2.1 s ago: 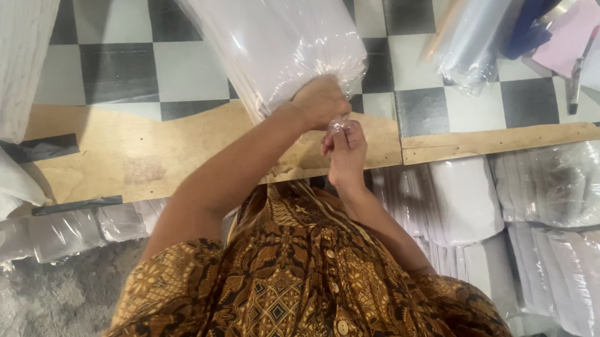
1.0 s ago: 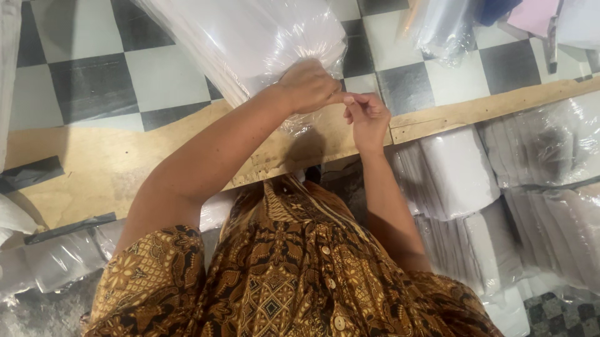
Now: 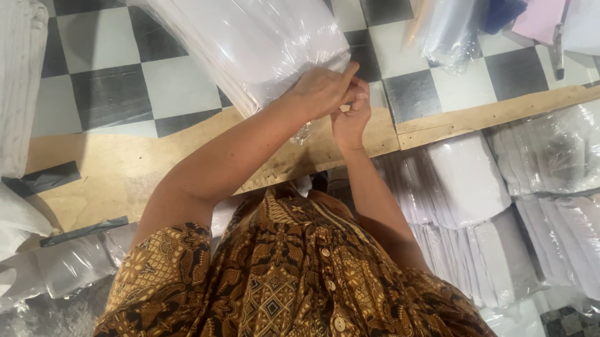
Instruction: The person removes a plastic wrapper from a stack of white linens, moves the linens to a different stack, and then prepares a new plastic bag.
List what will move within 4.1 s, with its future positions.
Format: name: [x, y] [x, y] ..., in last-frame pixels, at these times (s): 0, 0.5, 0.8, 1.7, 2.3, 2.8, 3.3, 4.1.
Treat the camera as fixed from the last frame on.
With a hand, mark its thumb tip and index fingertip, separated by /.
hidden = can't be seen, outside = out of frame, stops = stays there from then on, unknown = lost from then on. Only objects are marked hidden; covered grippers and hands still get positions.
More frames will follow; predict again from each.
plastic-wrapped bundle of white linens: [262, 42] [262, 47] [267, 49] [273, 64] [277, 66] [274, 63] [269, 59] [272, 66]
left hand: [359, 97]/[351, 65] [360, 100]/[358, 56] [345, 94]/[340, 79] [314, 126]/[310, 122] [321, 123]/[311, 132] [307, 141]/[286, 137] [312, 137]/[310, 130] [318, 123]/[321, 120]
right hand: [327, 97]/[341, 82] [352, 86]/[343, 84] [328, 103]/[331, 95] [321, 114]/[320, 109] [324, 119]/[318, 112] [324, 96]/[323, 97] [322, 96]/[325, 94] [329, 115]/[330, 105]

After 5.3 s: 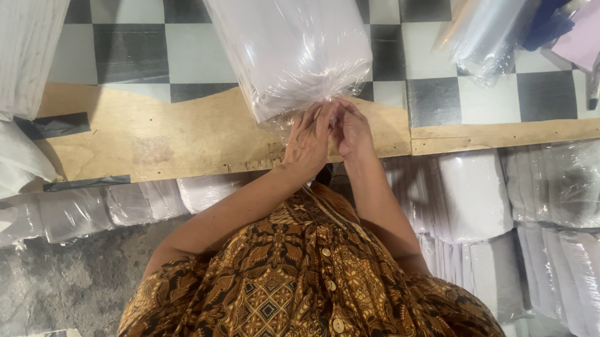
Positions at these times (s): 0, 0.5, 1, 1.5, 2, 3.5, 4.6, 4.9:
plastic-wrapped bundle of white linens: [292, 47] [292, 47] [293, 47] [289, 39] [286, 39] [303, 55] stops
left hand: [321, 136]/[331, 101] [322, 110]/[315, 81] [311, 107]/[314, 96] [333, 103]/[323, 102] [335, 103]/[348, 87] [330, 119]/[326, 121] [333, 113]/[331, 106] [340, 124]/[328, 108]
right hand: [338, 105]/[335, 99] [333, 107]/[329, 102] [329, 116]/[329, 107] [338, 109]/[339, 105] [344, 114]/[344, 110] [339, 101]/[339, 97] [342, 107]/[343, 105] [341, 109]/[337, 101]

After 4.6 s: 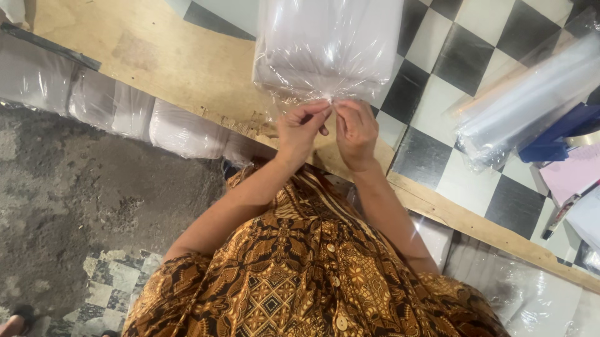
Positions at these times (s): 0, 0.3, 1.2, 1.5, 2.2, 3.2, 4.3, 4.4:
plastic-wrapped bundle of white linens: [328, 42] [329, 38] [330, 32] [330, 25] [333, 3] [314, 76] [157, 297] [124, 318]
left hand: [326, 112]/[328, 105] [326, 125]/[324, 104] [328, 103]/[320, 105] [313, 133]/[306, 96] [275, 32]/[261, 12] [189, 167]/[224, 145] outside outside
right hand: [336, 108]/[337, 106] [335, 111]/[335, 101] [334, 111]/[331, 104] [333, 109]/[334, 105] [396, 53]/[397, 34] outside [155, 228]/[159, 236] [144, 243]/[149, 249]

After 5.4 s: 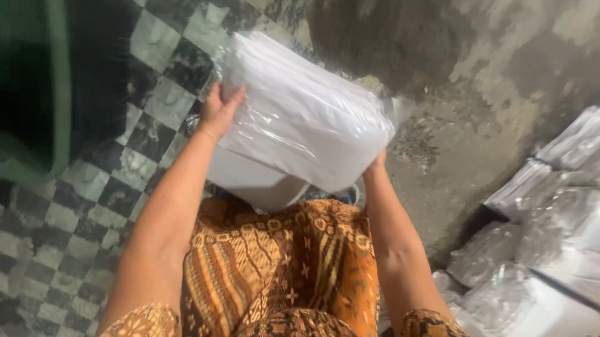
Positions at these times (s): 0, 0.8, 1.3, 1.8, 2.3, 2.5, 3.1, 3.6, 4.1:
plastic-wrapped bundle of white linens: [302, 112] [284, 110] [284, 110] [284, 110] hidden hidden hidden hidden hidden
left hand: [243, 92]/[231, 80] [266, 182]/[264, 158] outside outside/[502, 307] outside outside outside outside outside
right hand: [377, 129]/[367, 118] [354, 176]/[347, 178] outside outside outside outside outside outside outside

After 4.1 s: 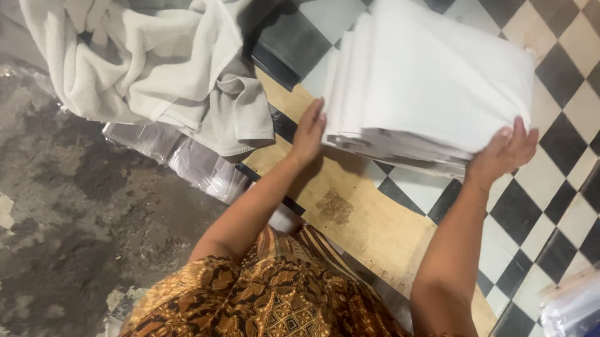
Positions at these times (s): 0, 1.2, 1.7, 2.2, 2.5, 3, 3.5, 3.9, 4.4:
stack of folded white linens: [436, 89] [450, 120] [479, 79] outside outside stops
left hand: [323, 115]/[321, 99] [392, 55]/[380, 21] [288, 46]/[262, 13] [283, 46]/[256, 14] [284, 46]/[258, 26] [285, 43]/[260, 14] [286, 39]/[259, 13] [286, 40]/[258, 15] [283, 43]/[257, 21]
right hand: [506, 132]/[523, 121] [403, 229]/[406, 226] [407, 128]/[437, 104] outside outside outside outside outside outside

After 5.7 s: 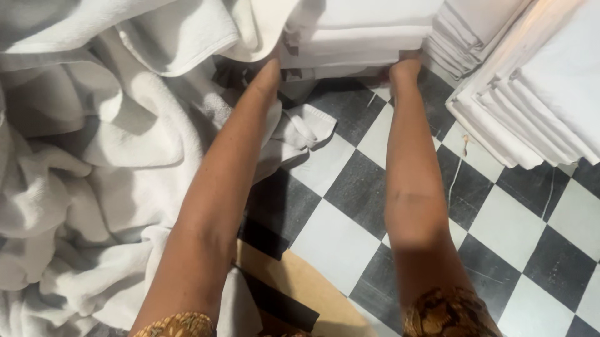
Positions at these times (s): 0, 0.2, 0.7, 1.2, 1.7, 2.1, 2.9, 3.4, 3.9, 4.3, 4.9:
stack of folded white linens: [356, 33] [361, 30] [367, 55] [421, 259] outside outside outside outside outside outside outside
left hand: [271, 41]/[266, 46] [288, 32]/[283, 36] [289, 102]/[276, 97] outside [324, 334]/[323, 292] outside outside outside outside outside outside
right hand: [400, 51]/[392, 50] [397, 58]/[388, 56] [396, 112]/[388, 111] [511, 320]/[503, 302] outside outside outside outside outside outside outside

